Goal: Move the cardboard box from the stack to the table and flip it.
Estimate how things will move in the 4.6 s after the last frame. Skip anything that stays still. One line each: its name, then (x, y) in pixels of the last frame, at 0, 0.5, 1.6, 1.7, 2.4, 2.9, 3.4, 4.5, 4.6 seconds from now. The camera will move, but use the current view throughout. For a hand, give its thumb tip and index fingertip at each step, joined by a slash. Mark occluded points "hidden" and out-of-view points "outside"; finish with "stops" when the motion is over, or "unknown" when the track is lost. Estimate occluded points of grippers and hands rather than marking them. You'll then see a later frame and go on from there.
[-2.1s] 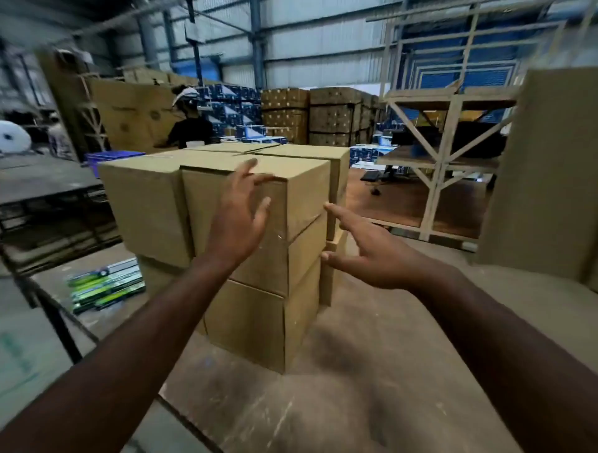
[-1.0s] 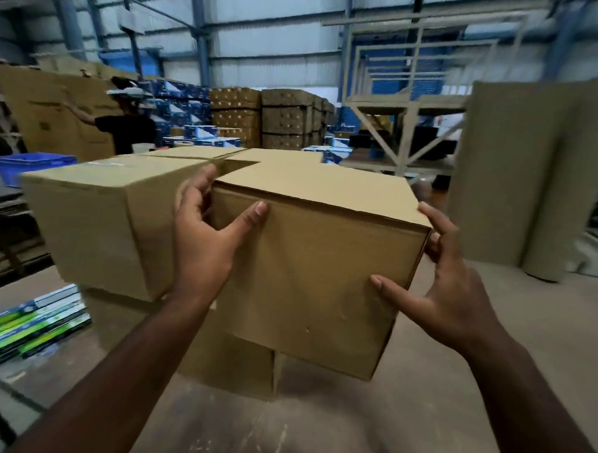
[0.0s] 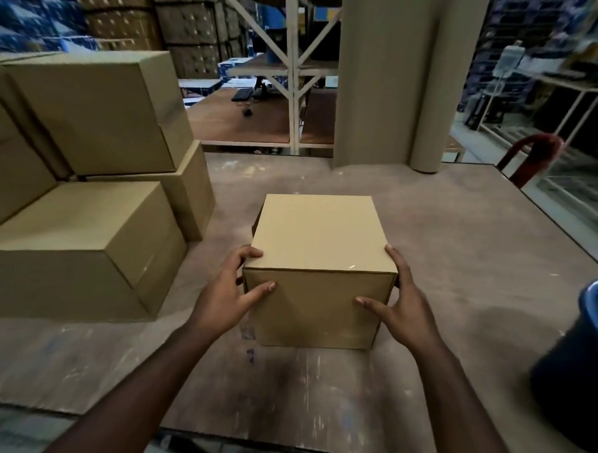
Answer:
brown cardboard box: (318, 269) (311, 263) (314, 251) (308, 257) (311, 254) (311, 256) (324, 265) (314, 269) (310, 270)
white barcode label: hidden hidden (309, 314) (309, 314) (309, 314) (307, 289) (319, 256) (314, 241) (314, 240)
left hand: (273, 284)/(260, 252) (301, 236)/(294, 208) (278, 232)/(281, 229) (277, 231)/(277, 228) (299, 284)/(289, 246) (276, 260)/(253, 246) (303, 249)/(254, 212) (313, 224)/(287, 223) (325, 243)/(292, 220)
right hand: (356, 301)/(390, 245) (306, 235)/(315, 213) (361, 231)/(382, 222) (340, 244)/(362, 224) (357, 253)/(358, 242) (359, 270)/(397, 240) (350, 264)/(387, 220) (351, 233)/(360, 223) (348, 228)/(358, 214)

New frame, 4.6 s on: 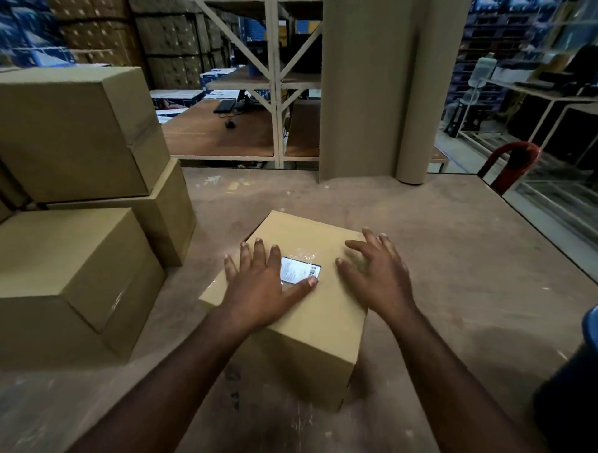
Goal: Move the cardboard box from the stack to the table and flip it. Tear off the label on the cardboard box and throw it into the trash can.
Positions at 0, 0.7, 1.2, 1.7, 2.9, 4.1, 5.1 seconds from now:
brown cardboard box: (297, 306) (302, 309) (288, 302) (285, 304) (282, 291) stops
white barcode label: (300, 272) (299, 274) (277, 263) (271, 264) (269, 261) (273, 248) (559, 315)
left hand: (312, 276)/(276, 249) (304, 292)/(289, 255) (273, 277)/(268, 238) (267, 259)/(259, 245) (266, 256)/(256, 248) (252, 248)/(256, 249) (502, 289)/(509, 285)
right hand: (337, 258)/(346, 241) (364, 266)/(364, 252) (326, 288)/(347, 272) (269, 249)/(268, 236) (277, 256)/(275, 245) (285, 238)/(285, 242) (595, 327)/(592, 316)

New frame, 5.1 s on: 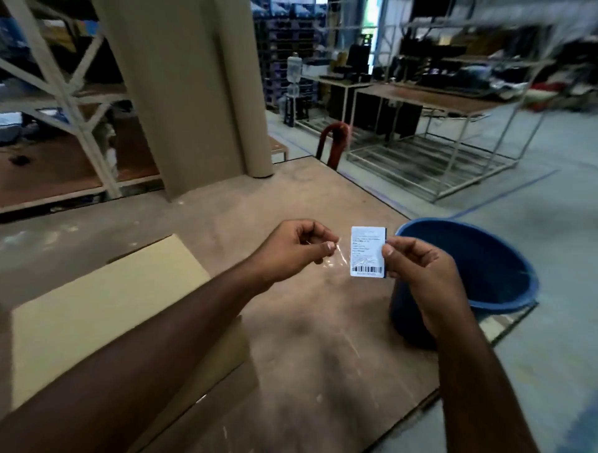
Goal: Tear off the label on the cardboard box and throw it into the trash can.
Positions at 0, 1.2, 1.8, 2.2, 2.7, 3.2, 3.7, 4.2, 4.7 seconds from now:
brown cardboard box: (126, 332) (126, 332) (126, 332) (126, 332) (175, 322) (180, 330) (174, 335) (176, 334) (173, 338)
left hand: (330, 249)/(333, 243) (446, 275)/(415, 232) (394, 264)/(387, 230) (298, 296)/(279, 237) (44, 387)/(37, 345) (46, 387)/(39, 344) (72, 359)/(48, 326) (84, 347)/(50, 319) (85, 348)/(53, 320)
right hand: (386, 252)/(383, 245) (432, 281)/(421, 273) (425, 239)/(417, 231) (286, 266)/(274, 259) (34, 393)/(47, 349) (160, 283)/(173, 256) (144, 297)/(139, 296) (134, 299)/(133, 290) (145, 319)/(143, 317)

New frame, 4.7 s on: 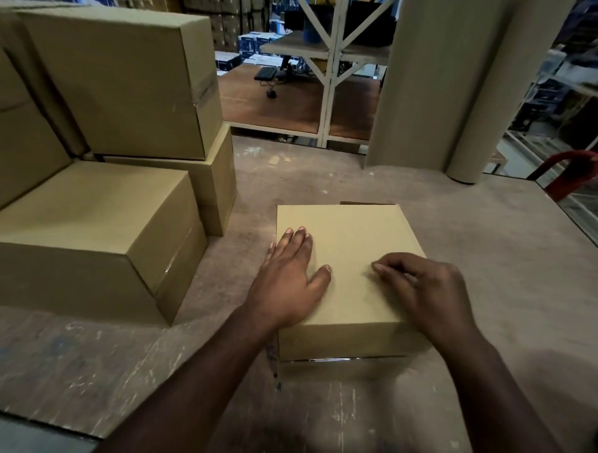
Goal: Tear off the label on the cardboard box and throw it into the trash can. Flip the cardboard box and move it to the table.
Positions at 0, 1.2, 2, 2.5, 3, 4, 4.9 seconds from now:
brown cardboard box: (346, 288) (347, 288) (384, 234) (372, 221) (365, 198) (347, 174) (347, 174)
left hand: (326, 263)/(308, 228) (311, 255)/(305, 250) (363, 188)/(333, 165) (344, 214)/(295, 175) (351, 189)/(332, 176) (327, 216)/(327, 209) outside
right hand: (379, 270)/(377, 267) (472, 308)/(465, 293) (480, 239)/(449, 242) (438, 234)/(452, 228) (402, 223)/(413, 213) (353, 229)/(354, 214) outside

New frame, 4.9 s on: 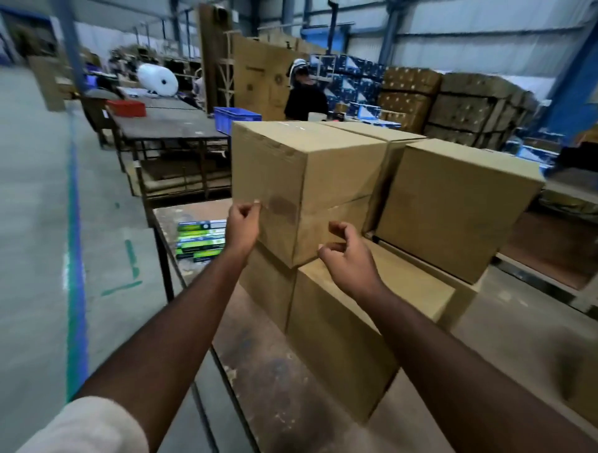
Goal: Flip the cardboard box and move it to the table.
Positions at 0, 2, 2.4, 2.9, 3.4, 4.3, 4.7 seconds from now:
taped brown cardboard box: (306, 189) hidden outside outside outside outside outside

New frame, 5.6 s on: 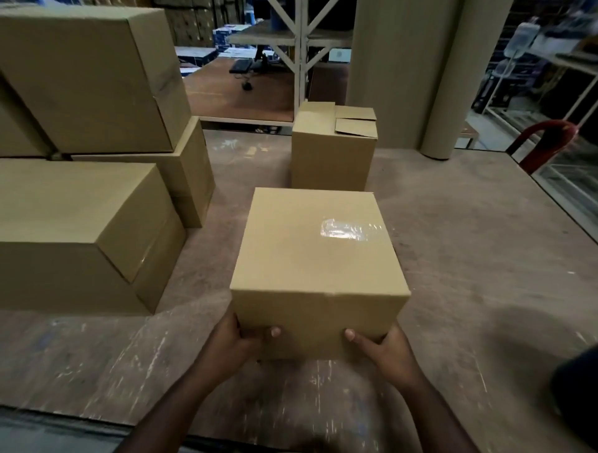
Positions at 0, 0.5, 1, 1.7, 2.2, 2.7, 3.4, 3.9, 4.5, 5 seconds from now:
taped brown cardboard box: (318, 273) (329, 257) (326, 258) (331, 236) (341, 256) (338, 250) (334, 269) (317, 263) (307, 279) (309, 275)
left hand: (280, 331)/(264, 298) (279, 250)/(274, 238) (289, 319)/(274, 295) (270, 268)/(263, 253) (302, 302)/(280, 271) (271, 273)/(258, 254) (325, 252)/(317, 226) (303, 244)/(294, 222) (291, 252)/(299, 232) (298, 253)/(299, 240)
right hand: (345, 334)/(362, 308) (380, 259)/(392, 241) (362, 316)/(368, 290) (393, 291)/(407, 262) (380, 300)/(394, 282) (405, 294)/(413, 269) (381, 297)/(383, 270) (326, 291)/(342, 260) (297, 270)/(292, 254) (319, 254)/(315, 235)

